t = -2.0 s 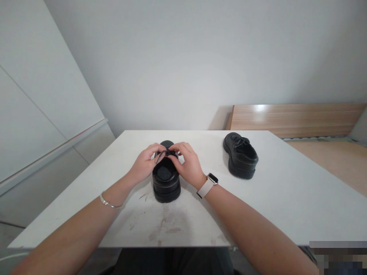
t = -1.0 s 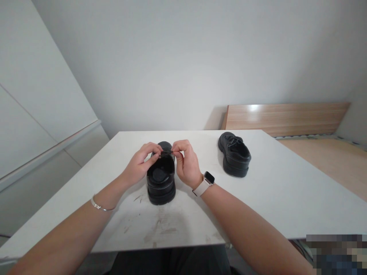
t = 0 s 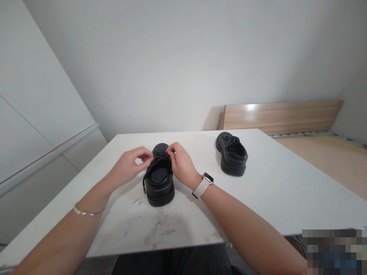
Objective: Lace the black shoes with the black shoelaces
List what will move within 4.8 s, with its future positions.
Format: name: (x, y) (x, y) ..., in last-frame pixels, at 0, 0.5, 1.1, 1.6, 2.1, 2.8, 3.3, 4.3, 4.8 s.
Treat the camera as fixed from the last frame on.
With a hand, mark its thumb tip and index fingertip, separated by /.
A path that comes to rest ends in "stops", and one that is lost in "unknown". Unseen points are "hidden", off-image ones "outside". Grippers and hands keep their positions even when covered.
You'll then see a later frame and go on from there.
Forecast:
left hand: (153, 159)/(152, 161) (152, 153)/(148, 149) (147, 153)/(153, 157) (155, 157)/(154, 159) (153, 156)/(151, 159) (150, 155)/(151, 152) (144, 151)/(144, 153) (134, 141)/(146, 161) (157, 156)/(157, 156)
right hand: (170, 152)/(167, 154) (169, 151)/(170, 147) (168, 153)/(161, 154) (169, 154)/(168, 156) (170, 153)/(169, 156) (170, 152)/(171, 147) (178, 148)/(177, 144) (168, 152)/(159, 154) (172, 153)/(170, 153)

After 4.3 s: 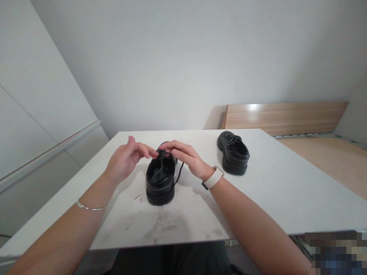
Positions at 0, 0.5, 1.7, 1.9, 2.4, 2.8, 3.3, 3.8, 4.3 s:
left hand: (137, 137)/(148, 158) (159, 153)/(159, 153) (152, 148)/(150, 148) (156, 151)/(153, 147) (151, 149)/(147, 148) (130, 137)/(127, 133) (134, 143)/(136, 144) (148, 144)/(149, 154) (162, 150)/(161, 150)
right hand: (171, 149)/(162, 151) (174, 150)/(172, 151) (176, 145)/(179, 146) (176, 151)/(179, 140) (195, 135)/(191, 136) (205, 129)/(200, 127) (185, 138)/(176, 153) (174, 150)/(172, 149) (169, 142)/(169, 143)

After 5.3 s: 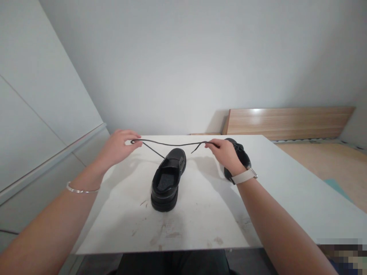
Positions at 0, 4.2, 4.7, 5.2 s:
black leather shoe: (240, 157) (240, 157) (231, 159) (177, 167)
black shoelace: (166, 144) (100, 185) stops
right hand: (207, 144)/(205, 148) (167, 156)/(164, 146) (227, 163)/(234, 168) (167, 178)/(174, 184)

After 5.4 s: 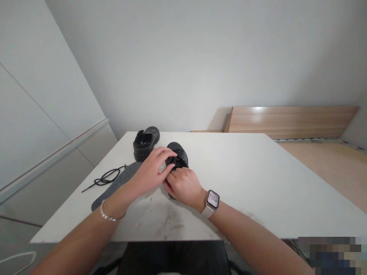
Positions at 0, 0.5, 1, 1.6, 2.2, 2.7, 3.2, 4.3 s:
black leather shoe: (178, 166) (178, 173) (179, 177) stops
left hand: (170, 164)/(176, 160) (173, 160)/(177, 159) (176, 158)/(180, 157) (172, 154)/(176, 154) (168, 156)/(169, 157) (172, 156)/(172, 155) (175, 157)/(173, 159) (170, 156)/(168, 157)
right hand: (162, 181)/(169, 182) (185, 164)/(177, 157) (180, 158)/(179, 161) (186, 152)/(186, 154) (182, 157)/(181, 159) (183, 158)/(184, 157) (196, 144)/(188, 148) (184, 154)/(183, 158)

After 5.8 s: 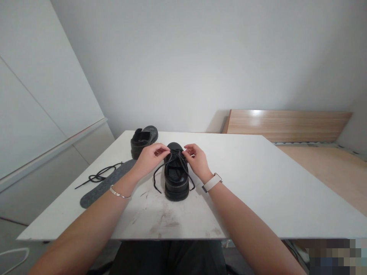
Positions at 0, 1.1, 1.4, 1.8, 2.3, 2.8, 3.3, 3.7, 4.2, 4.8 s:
black shoelace: (176, 154) (182, 155) (182, 154) (179, 156) (178, 154) (174, 154) (170, 149) (171, 150) (175, 155) (176, 152)
left hand: (170, 152)/(170, 152) (169, 151)/(170, 149) (168, 153)/(170, 151) (169, 153)/(169, 155) (170, 151)/(169, 151) (158, 149)/(164, 145) (157, 143)/(157, 143) (160, 147)/(161, 153) (173, 151)/(174, 149) (171, 148)/(173, 152)
right hand: (183, 152)/(182, 150) (203, 137)/(202, 140) (219, 132)/(214, 134) (188, 149)/(188, 150) (185, 152)/(184, 153) (187, 152)/(185, 153) (186, 152)/(185, 154) (186, 152)/(185, 153) (183, 148)/(180, 149) (183, 151)/(182, 152)

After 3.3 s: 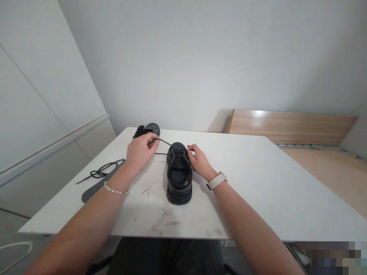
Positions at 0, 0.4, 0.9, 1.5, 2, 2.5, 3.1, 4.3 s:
black shoelace: (172, 147) (174, 148) (177, 154) (178, 150) (181, 142) (185, 131) hidden (122, 176)
left hand: (159, 141)/(159, 141) (163, 145)/(164, 151) (175, 149)/(177, 147) (173, 146)/(175, 150) (170, 144)/(172, 137) (159, 133)/(157, 138) (175, 118)/(192, 127) (139, 152)/(138, 157)
right hand: (188, 151)/(187, 152) (188, 151)/(187, 152) (186, 147)/(183, 147) (185, 149)/(184, 151) (192, 142)/(194, 142) (217, 133)/(219, 135) outside/(216, 31) (179, 158)/(178, 166)

